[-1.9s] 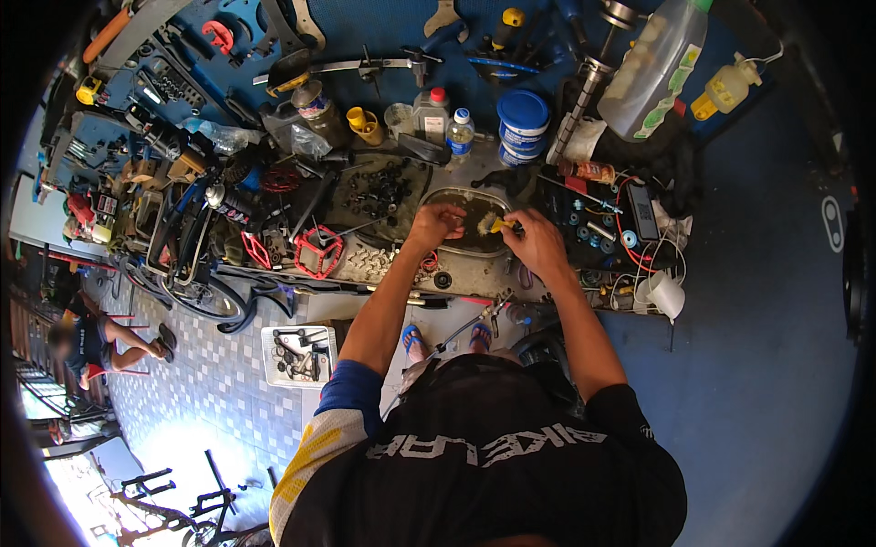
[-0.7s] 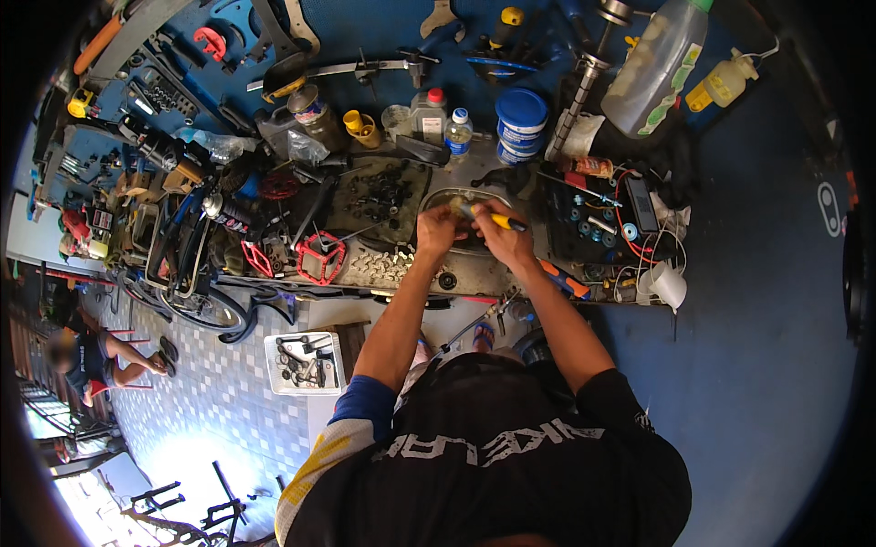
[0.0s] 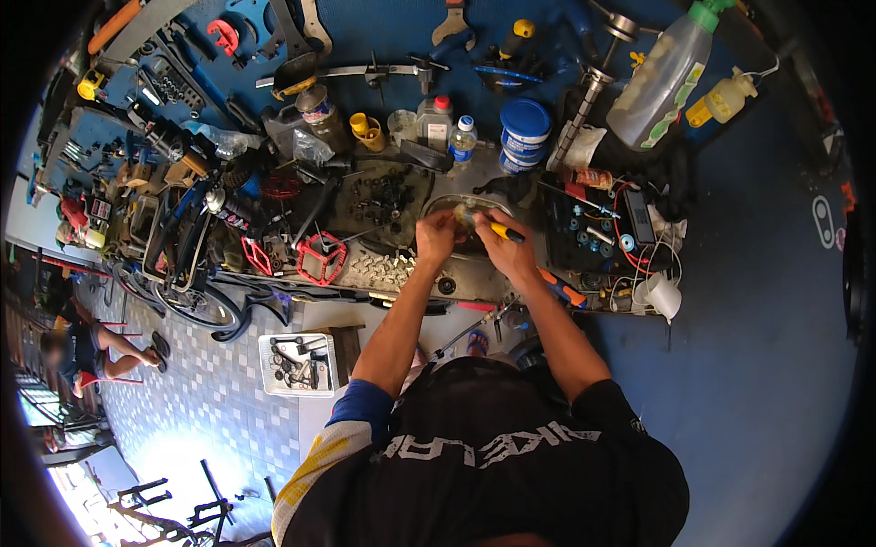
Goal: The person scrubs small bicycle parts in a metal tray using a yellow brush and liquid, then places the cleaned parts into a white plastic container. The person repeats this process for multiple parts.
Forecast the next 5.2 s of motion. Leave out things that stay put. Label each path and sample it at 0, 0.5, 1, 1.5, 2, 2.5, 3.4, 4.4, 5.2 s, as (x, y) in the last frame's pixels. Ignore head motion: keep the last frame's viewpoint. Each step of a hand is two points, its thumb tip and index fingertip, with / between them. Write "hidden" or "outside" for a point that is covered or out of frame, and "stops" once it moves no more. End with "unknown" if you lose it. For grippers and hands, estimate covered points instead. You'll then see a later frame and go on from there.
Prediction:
yellow-handled brush: (493, 226) (487, 225) (491, 221) (488, 220) (501, 242) (488, 225) (492, 223) (508, 234) (501, 231)
right hand: (480, 221)/(484, 222) (475, 221)/(480, 217) (475, 226)/(478, 220) (468, 218)/(469, 218) (491, 244)/(498, 237) (472, 222)/(473, 216) (475, 219)/(475, 212) (495, 231)/(498, 230) (482, 233)/(483, 223)

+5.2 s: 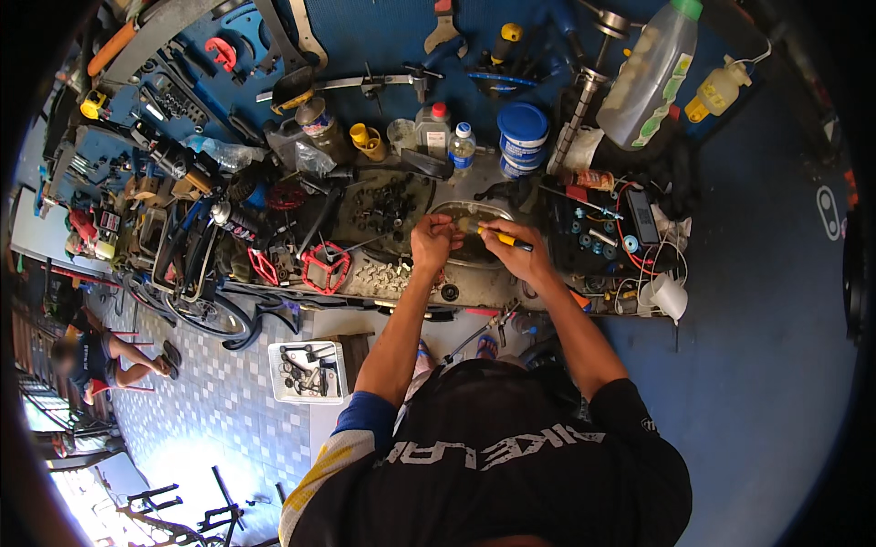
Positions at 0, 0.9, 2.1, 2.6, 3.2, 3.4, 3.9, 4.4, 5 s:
metal air blow gun with hose: (504, 316) (504, 316) (504, 316) (496, 323) (491, 324) (422, 348) (320, 471) (306, 472) (312, 463)
small dark metal bicycle part: (450, 231) (454, 223) (448, 241) (452, 230) (397, 262) (352, 358) (312, 446) (306, 449) (309, 440)
left hand: (449, 226)/(450, 219) (455, 228)/(454, 210) (446, 241)/(447, 232) (452, 233)/(450, 224) (402, 263)/(400, 262) (350, 357)/(347, 351) (307, 447)/(307, 441) (300, 449)/(300, 444) (306, 440)/(304, 436)
right hand: (483, 240)/(484, 229) (479, 231)/(478, 221) (537, 314)/(529, 310) (484, 335)/(490, 321) (479, 325)/(483, 317) (422, 354)/(434, 327) (333, 465)/(338, 452) (320, 465)/(325, 454) (326, 456)/(333, 445)

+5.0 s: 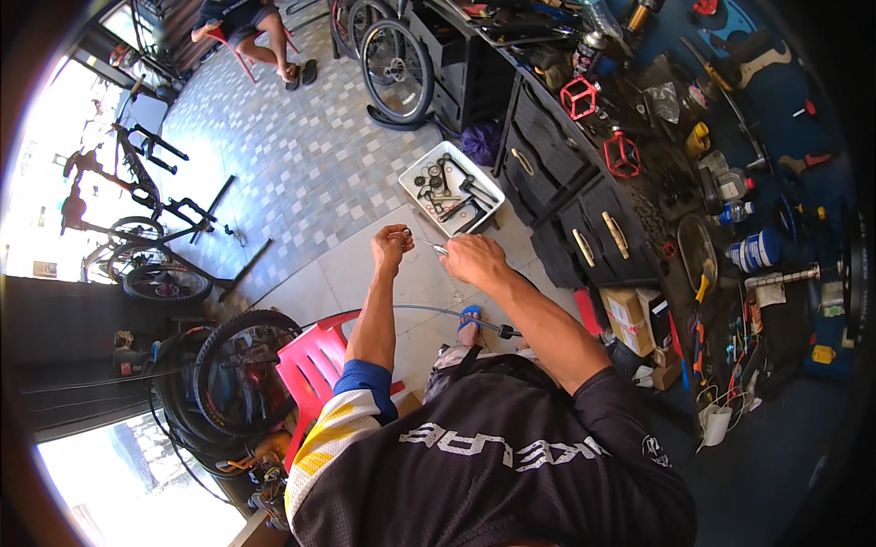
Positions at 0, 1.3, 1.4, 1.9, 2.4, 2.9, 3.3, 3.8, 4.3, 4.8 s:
yellow-handled brush: (704, 284) (704, 284) (704, 284) (704, 284) (705, 282) (712, 285) (721, 277) (719, 274) (714, 284) (719, 281)
metal air blow gun with hose: (442, 250) (648, 317) (652, 312) (660, 310) stops
small dark metal bicycle part: hidden hidden hidden hidden hidden hidden hidden (676, 224) (684, 241) (692, 241)
left hand: (405, 232)/(405, 227) (623, 177)/(623, 170) (658, 208)/(659, 202) (676, 259)/(684, 251) (670, 249)/(671, 247) (668, 249)/(670, 247) (672, 246)/(673, 247) (669, 235)/(670, 234) (687, 246)/(688, 235) (689, 246)/(694, 236)
right hand: (444, 260)/(456, 259) (628, 316)/(631, 313) (630, 309)/(632, 308) (638, 342)/(637, 337) (688, 292)/(701, 290) (706, 296)/(712, 292) (717, 280)/(723, 280) (715, 275)/(719, 274) (707, 273)/(705, 275) (713, 266)/(708, 267)

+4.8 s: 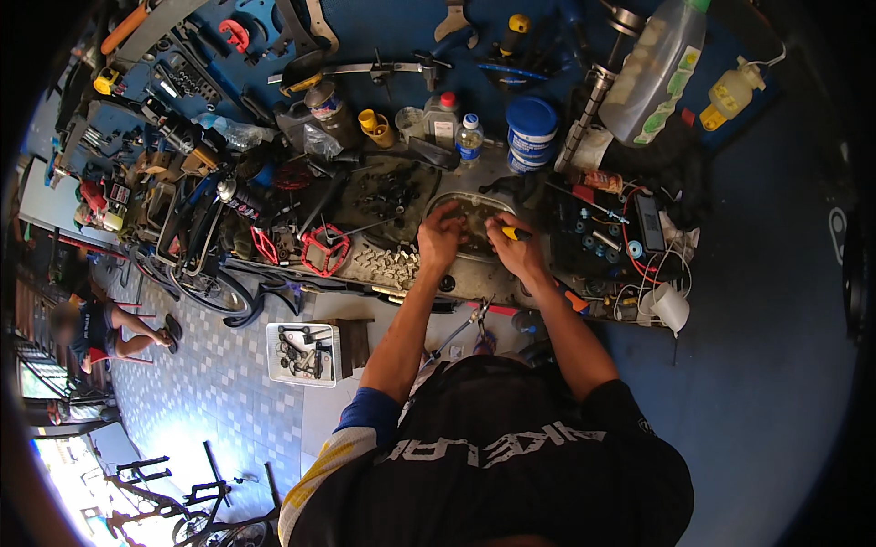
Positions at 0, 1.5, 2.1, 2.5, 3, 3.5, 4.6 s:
right hand: (487, 224)/(489, 225) (490, 230)/(487, 221) (485, 221)/(484, 216) (493, 215)/(492, 222) (500, 240)/(504, 230) (487, 216)/(486, 218) (487, 225)/(487, 215)

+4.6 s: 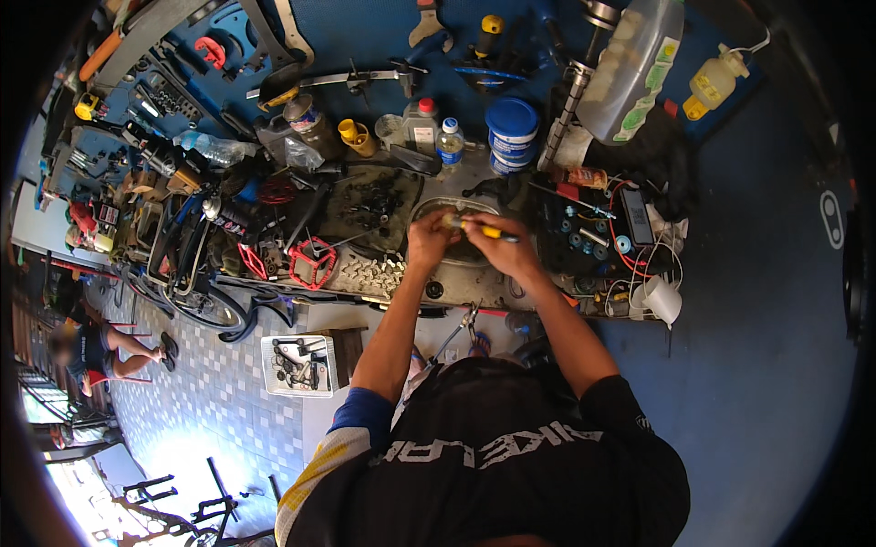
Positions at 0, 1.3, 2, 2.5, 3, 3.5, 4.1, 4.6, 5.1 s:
metal air blow gun with hose: (469, 317) (469, 317) (465, 317) (316, 395) (298, 468) (294, 472) (294, 474) (387, 336) (424, 312)
small dark metal bicycle part: (449, 222) (444, 195) (320, 353) (302, 440) (300, 446) (302, 443) (298, 448) (310, 419) (330, 340)
left hand: (450, 227)/(452, 211) (454, 207)/(454, 200) (318, 353)/(317, 346) (298, 438)/(297, 434) (295, 446)/(294, 440) (294, 443)/(295, 438) (297, 447)/(296, 444) (306, 415)/(306, 411) (327, 337)/(325, 332)
right hand: (473, 228)/(473, 218) (516, 301)/(512, 292) (458, 306)/(456, 309) (331, 400)/(337, 373) (311, 462)/(318, 452) (311, 463)/(317, 451) (310, 458)/(313, 447) (393, 341)/(395, 329) (414, 319)/(418, 323)

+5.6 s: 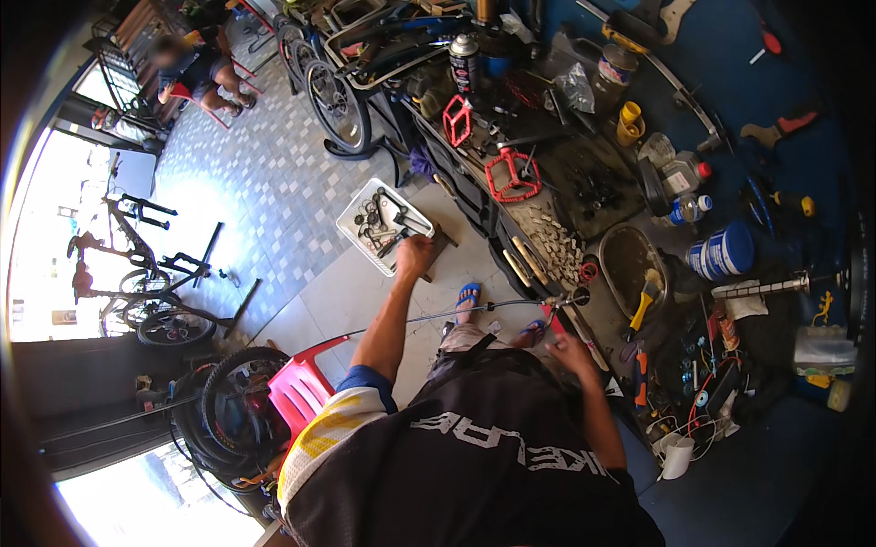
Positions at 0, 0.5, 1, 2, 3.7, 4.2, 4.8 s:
yellow-handled brush: (643, 304) (643, 304) (639, 300) (656, 317) (651, 297) (650, 279) (647, 282)
left hand: (425, 243)/(424, 241) (377, 180)/(376, 178) (600, 232)/(606, 223) (615, 301)/(621, 294) (604, 263)/(619, 257) (614, 250)/(622, 239) (613, 250)/(622, 248)
right hand: (542, 344)/(554, 335) (628, 315)/(632, 314) (619, 326)/(643, 320) (662, 331)/(666, 329) (657, 304)/(662, 297) (654, 268)/(643, 272) (647, 268)/(645, 266)

